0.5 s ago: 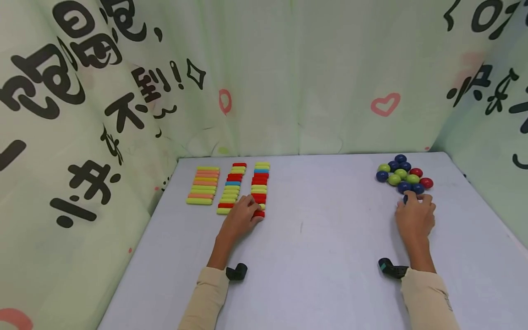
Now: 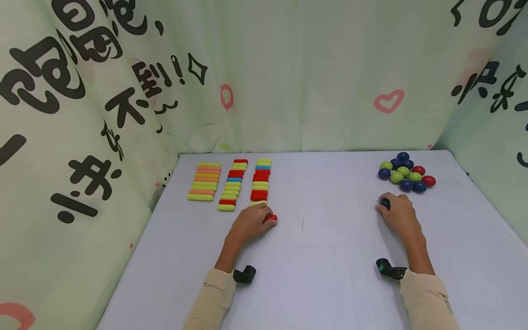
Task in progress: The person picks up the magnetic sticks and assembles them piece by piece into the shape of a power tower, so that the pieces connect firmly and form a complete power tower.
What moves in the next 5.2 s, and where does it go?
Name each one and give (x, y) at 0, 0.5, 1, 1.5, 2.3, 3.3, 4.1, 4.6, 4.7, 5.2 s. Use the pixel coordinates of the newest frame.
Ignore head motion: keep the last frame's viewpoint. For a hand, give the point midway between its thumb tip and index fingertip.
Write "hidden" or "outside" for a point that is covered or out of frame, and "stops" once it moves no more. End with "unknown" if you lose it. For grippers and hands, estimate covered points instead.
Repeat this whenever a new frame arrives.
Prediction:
short red magnetic stick: (271, 217) (290, 219) (296, 221) (308, 225) (312, 226) (313, 226) (301, 213) stops
blue magnetic ball: (384, 204) (319, 210) (304, 215) (309, 209) (306, 209) (301, 215) (285, 213) stops
short green magnetic stick: (258, 204) (258, 204) (258, 204) (262, 203) (290, 217) (295, 224) (290, 230) (291, 228) stops
blue magnetic ball: (406, 185) (406, 185) (406, 185) (406, 185) (406, 185) (407, 184) (384, 192) (322, 207) (318, 207) (315, 209)
left hand: (280, 219) (298, 220) (302, 221) (269, 202) (298, 216) (308, 215) (297, 211) stops
right hand: (376, 203) (321, 210) (308, 213) (312, 207) (313, 207) (386, 181) (383, 191) (326, 206) stops

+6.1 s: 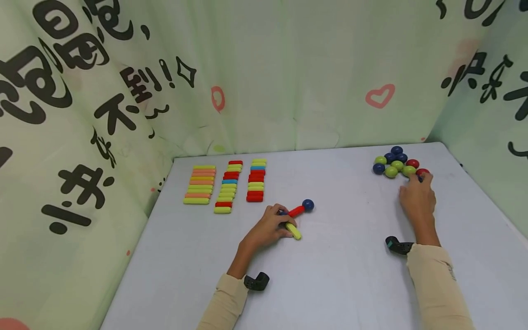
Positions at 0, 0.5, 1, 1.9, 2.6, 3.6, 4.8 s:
short red magnetic stick: (296, 212) (294, 209) (293, 207) (292, 207) (298, 232) stops
blue magnetic ball: (281, 214) (282, 221) (286, 222) (288, 222) (312, 241) (316, 241) (319, 240)
short green magnetic stick: (294, 231) (295, 228) (300, 225) (303, 223) (316, 226) (315, 226) (313, 223)
blue magnetic ball: (308, 205) (302, 201) (298, 198) (295, 196) (284, 223) (284, 233) (285, 227)
blue magnetic ball: (418, 178) (403, 190) (351, 213) (319, 222) (318, 213) (313, 211) (308, 210)
short red magnetic stick: (255, 199) (255, 199) (255, 199) (255, 199) (258, 205) (293, 216) (298, 219)
left hand: (300, 228) (302, 227) (304, 224) (294, 207) (266, 205) (299, 213) (269, 194)
right hand: (411, 181) (403, 189) (350, 214) (319, 224) (324, 216) (317, 210) (313, 214)

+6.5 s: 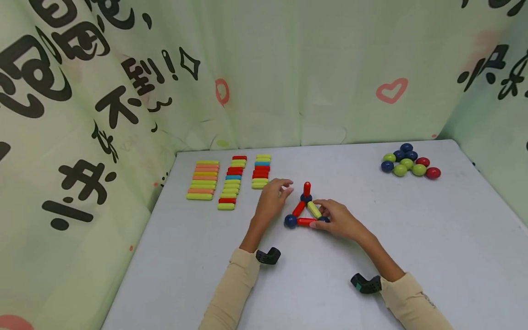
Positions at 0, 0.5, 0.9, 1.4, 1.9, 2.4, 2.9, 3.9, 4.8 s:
short red magnetic stick: (306, 222) (309, 216) (308, 209) (308, 209) (308, 210) (304, 204) (299, 202) (303, 205) (305, 207)
blue magnetic ball: (324, 221) (326, 216) (326, 211) (326, 211) (325, 212) (312, 215) (303, 215) (310, 215) (315, 218)
short green magnetic stick: (314, 210) (317, 205) (318, 199) (318, 199) (317, 197) (319, 202) (311, 208) (318, 203) (321, 203)
blue magnetic ball: (290, 221) (294, 215) (294, 207) (294, 208) (294, 206) (296, 193) (294, 191) (295, 192) (294, 196)
blue magnetic ball: (306, 198) (308, 193) (312, 188) (312, 188) (313, 189) (326, 193) stops
short red magnetic stick: (299, 209) (301, 204) (303, 197) (304, 197) (304, 196) (311, 192) stops
short red magnetic stick: (307, 189) (308, 184) (314, 178) (314, 178) (314, 179) (328, 184) stops
short green magnetic stick: (259, 186) (263, 190) (286, 188) (293, 195) (293, 196) (297, 183) (296, 181) (295, 182) (295, 186)
short green magnetic stick: (226, 206) (226, 206) (226, 206) (226, 206) (231, 206) (230, 210) (286, 199) (310, 205) (316, 208)
blue magnetic ball: (387, 166) (387, 166) (387, 166) (387, 166) (387, 166) (387, 166) (387, 166) (387, 165) (348, 170)
left hand: (298, 185) (270, 189) (293, 190) (300, 195) (246, 197) (239, 211) (292, 200) (305, 197) (302, 192)
right hand: (319, 212) (321, 207) (322, 202) (322, 202) (321, 211) (317, 212) (313, 214) (386, 163) (351, 168)

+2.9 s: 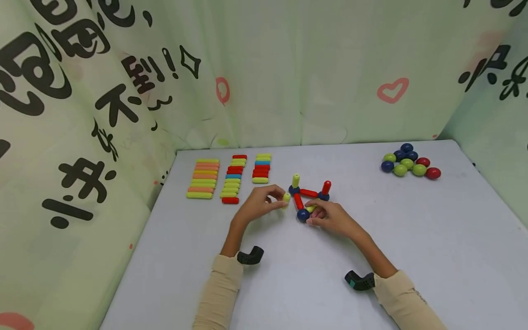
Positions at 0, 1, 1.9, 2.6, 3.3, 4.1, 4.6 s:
short red magnetic stick: (299, 202) (303, 205) (305, 206) (305, 207) (311, 211) stops
blue magnetic ball: (303, 214) (310, 215) (315, 217) (317, 219) (325, 219) (326, 210) (326, 209)
short green magnetic stick: (311, 208) (318, 202) (321, 203) (322, 203) (322, 199) (317, 197) (316, 196)
blue magnetic ball: (295, 191) (295, 191) (294, 195) (294, 197) (296, 205) stops
blue magnetic ball: (323, 196) (323, 193) (324, 193) (323, 193) (321, 191) (311, 186) (309, 185)
short red magnetic stick: (327, 187) (326, 183) (326, 183) (326, 184) (323, 183) (312, 177) (310, 177)
short green magnetic stick: (296, 181) (295, 181) (295, 186) (296, 187) (297, 194) stops
short green magnetic stick: (286, 199) (311, 205) (316, 207) (317, 208) (324, 209) (326, 200) (326, 199)
blue magnetic ball: (387, 166) (387, 165) (348, 170) (329, 173) (326, 172) (313, 165) (311, 165)
green magnetic ball: (400, 170) (400, 170) (400, 170) (400, 170) (395, 173) (390, 177) (335, 183)
left hand: (292, 200) (305, 197) (302, 192) (302, 193) (308, 201) stops
right hand: (313, 213) (386, 163) (351, 167) (335, 172) (392, 163) (391, 175) (340, 183)

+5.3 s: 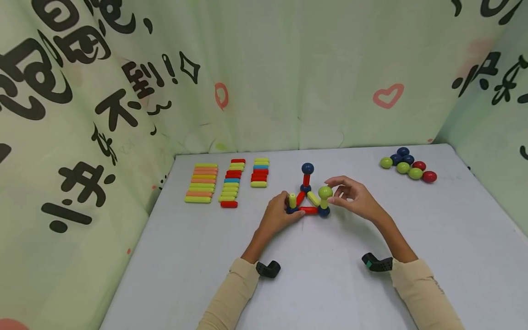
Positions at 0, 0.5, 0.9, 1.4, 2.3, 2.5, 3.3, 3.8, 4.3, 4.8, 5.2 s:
short red magnetic stick: (309, 211) (312, 208) (318, 208) (318, 200) (319, 200) (318, 204) (318, 203) (319, 201) (319, 200) hidden hidden
blue magnetic ball: (324, 212) (323, 201) (325, 199) (325, 192) (325, 191) (325, 191) (325, 191) (325, 191) (324, 191) (318, 192) (307, 198)
short green magnetic stick: (314, 199) (308, 196) (310, 196) (310, 190) (310, 191) (307, 191) (305, 190) (305, 191) (304, 190) (302, 194) (294, 204)
blue magnetic ball: (292, 210) (298, 213) (310, 220) (310, 212) (311, 212) (311, 213) (311, 213) (310, 213) (311, 211) (312, 215) (308, 225)
blue magnetic ball: (306, 189) (294, 191) (296, 196) (296, 190) (296, 190) (296, 190) (296, 190) (296, 190) (296, 189) (290, 196) (280, 212)
short red magnetic stick: (300, 198) (297, 198) (300, 201) (301, 197) (302, 197) (302, 198) (303, 200) (302, 200) (302, 199) (301, 206) (294, 218)
short red magnetic stick: (306, 181) (294, 182) (295, 187) (296, 181) (295, 181) (295, 182) (295, 181) (295, 181) (295, 180) (289, 189) (280, 204)
short green magnetic stick: (292, 201) (299, 207) (310, 211) (310, 203) (311, 202) (311, 204) (312, 205) (311, 204) (311, 204) (313, 209) (309, 219)
short green magnetic stick: (324, 203) (324, 194) (326, 192) (326, 185) (326, 184) (326, 184) (326, 184) (326, 184) (326, 184) (319, 185) (307, 192)
blue magnetic ball: (308, 169) (294, 171) (295, 176) (295, 170) (294, 170) (295, 170) (294, 170) (295, 170) (295, 169) (288, 178) (278, 194)
green magnetic ball: (325, 192) (325, 184) (328, 183) (328, 175) (328, 174) (328, 173) (328, 174) (328, 174) (328, 174) (321, 175) (308, 182)
green magnetic ball: (386, 162) (383, 163) (383, 167) (382, 173) (339, 178) (319, 189) (312, 194) (312, 193) (312, 193) (313, 197) (309, 208)
long green magnetic stick: (197, 200) (197, 200) (197, 200) (197, 200) (197, 200) (197, 200) (197, 200) (197, 200) (200, 199) (200, 196) (256, 186)
left hand: (304, 206) (309, 212) (315, 216) (316, 209) (316, 209) (313, 210) (272, 201) (234, 204) (208, 198) (213, 195) (262, 182)
right hand: (335, 189) (380, 162) (381, 163) (379, 171) (342, 177) (324, 189) (334, 195) (329, 191) (323, 195) (319, 198) (312, 206)

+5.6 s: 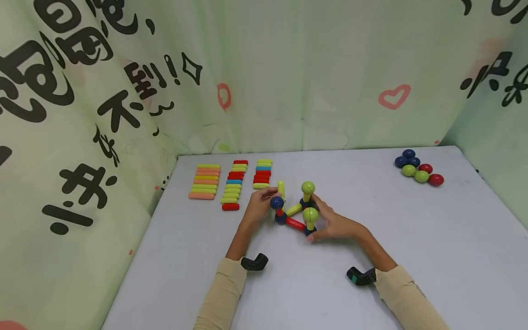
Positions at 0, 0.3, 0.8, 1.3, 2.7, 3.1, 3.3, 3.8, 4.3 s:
short red magnetic stick: hidden hidden hidden hidden (300, 210) (298, 220) stops
blue magnetic ball: (308, 204) (306, 203) (305, 202) (306, 203) (289, 204) (279, 221) stops
blue magnetic ball: (310, 232) (310, 232) (310, 231) (311, 232) (314, 218) stops
blue magnetic ball: (280, 218) (281, 219) (281, 219) (281, 220) (286, 233) (299, 249) stops
short red magnetic stick: (295, 224) (296, 224) (296, 224) (296, 225) (301, 224) (309, 228) stops
short red magnetic stick: (279, 213) (280, 213) (280, 214) (280, 215) (287, 228) (300, 244) stops
short green magnetic stick: (310, 225) (310, 226) (310, 225) (311, 226) (314, 212) (314, 215) (313, 215) (314, 211) (313, 209)
blue magnetic ball: (276, 203) (277, 203) (277, 204) (278, 205) (288, 219) (305, 236) stops
green magnetic ball: (308, 188) (308, 188) (306, 184) (305, 184) (283, 186) (278, 205) stops
green magnetic ball: (310, 214) (310, 215) (311, 215) (311, 215) (315, 202) (316, 206) (316, 206) (314, 200) (313, 198)
long green magnetic stick: (281, 191) (289, 197) (291, 200) (293, 201) (285, 203) (288, 227) stops
long orange magnetic stick: (201, 196) (201, 196) (201, 196) (201, 196) (225, 178) (273, 186) (282, 189) (292, 200) (294, 204)
left hand: (288, 191) (294, 193) (297, 196) (267, 184) (235, 179) (280, 186) (288, 190) (296, 197) (298, 201)
right hand: (315, 211) (316, 197) (309, 193) (319, 200) (314, 215) (315, 219) (314, 218) (314, 216) (313, 212)

